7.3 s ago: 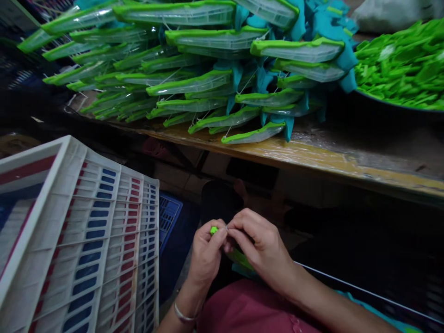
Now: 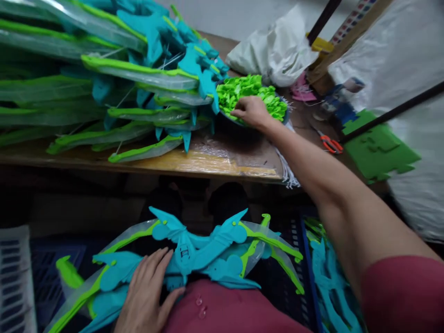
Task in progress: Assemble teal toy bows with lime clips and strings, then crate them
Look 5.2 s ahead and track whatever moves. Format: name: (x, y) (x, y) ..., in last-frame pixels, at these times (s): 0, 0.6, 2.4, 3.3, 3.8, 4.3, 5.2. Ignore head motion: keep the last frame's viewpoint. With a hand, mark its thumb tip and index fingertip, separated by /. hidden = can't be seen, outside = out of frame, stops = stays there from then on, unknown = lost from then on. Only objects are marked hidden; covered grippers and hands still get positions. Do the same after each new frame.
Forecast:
teal toy bow with lime limbs: (173, 273) (173, 278) hidden (152, 265) (161, 285) (160, 291) (165, 296)
bunch of teal toy bows: (185, 252) (186, 256) (218, 247) stops
lime plastic clip: hidden hidden hidden hidden (152, 288) (163, 287) (165, 296)
left hand: (178, 279)/(175, 251) (175, 277)/(173, 264) unknown
right hand: (233, 113)/(237, 111) (232, 118)/(233, 115) (242, 120)/(244, 113) (224, 117)/(227, 116) (148, 284)/(148, 288) (153, 293)/(159, 254) (147, 308)/(165, 273)

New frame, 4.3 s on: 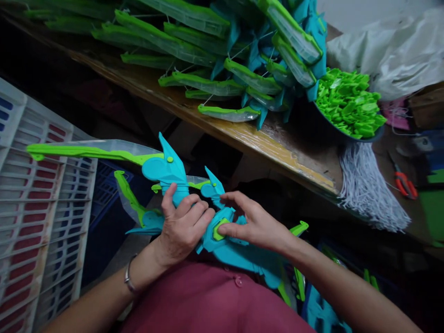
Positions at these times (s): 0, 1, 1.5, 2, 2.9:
teal toy bow with lime limbs: (219, 231) (224, 237) (222, 215) (220, 196) (236, 195)
right hand: (216, 230)/(217, 204) (219, 237)/(219, 221) (322, 128)/(311, 129) (342, 103)/(350, 104) (265, 213)/(270, 210)

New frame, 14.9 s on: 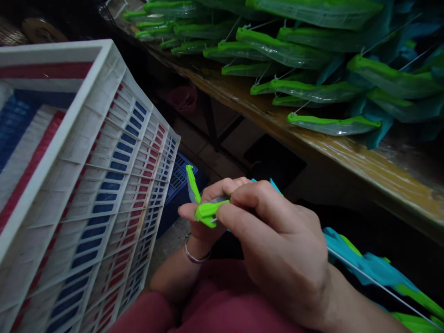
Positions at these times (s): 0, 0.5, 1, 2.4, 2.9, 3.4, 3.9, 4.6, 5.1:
teal toy bow with lime limbs: hidden hidden (321, 266) (330, 253) (342, 261) (354, 269) (369, 279) hidden (417, 286)
white bow string: hidden (353, 236) (306, 161) hidden hidden (381, 247) outside hidden outside

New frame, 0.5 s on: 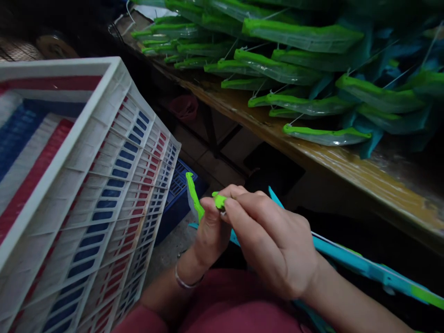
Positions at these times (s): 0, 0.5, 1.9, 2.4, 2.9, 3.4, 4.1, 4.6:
teal toy bow with lime limbs: hidden (315, 276) (326, 263) (337, 271) (350, 279) (364, 289) hidden (404, 296)
white bow string: (340, 246) (295, 177) hidden hidden (379, 257) outside hidden outside
right hand: (235, 223)/(217, 219) (365, 153)/(343, 182) (358, 172)/(351, 186) (429, 287)/(440, 287) (388, 238)/(370, 232) (318, 220)/(307, 223) (329, 231)/(316, 249) (267, 249)/(247, 259)

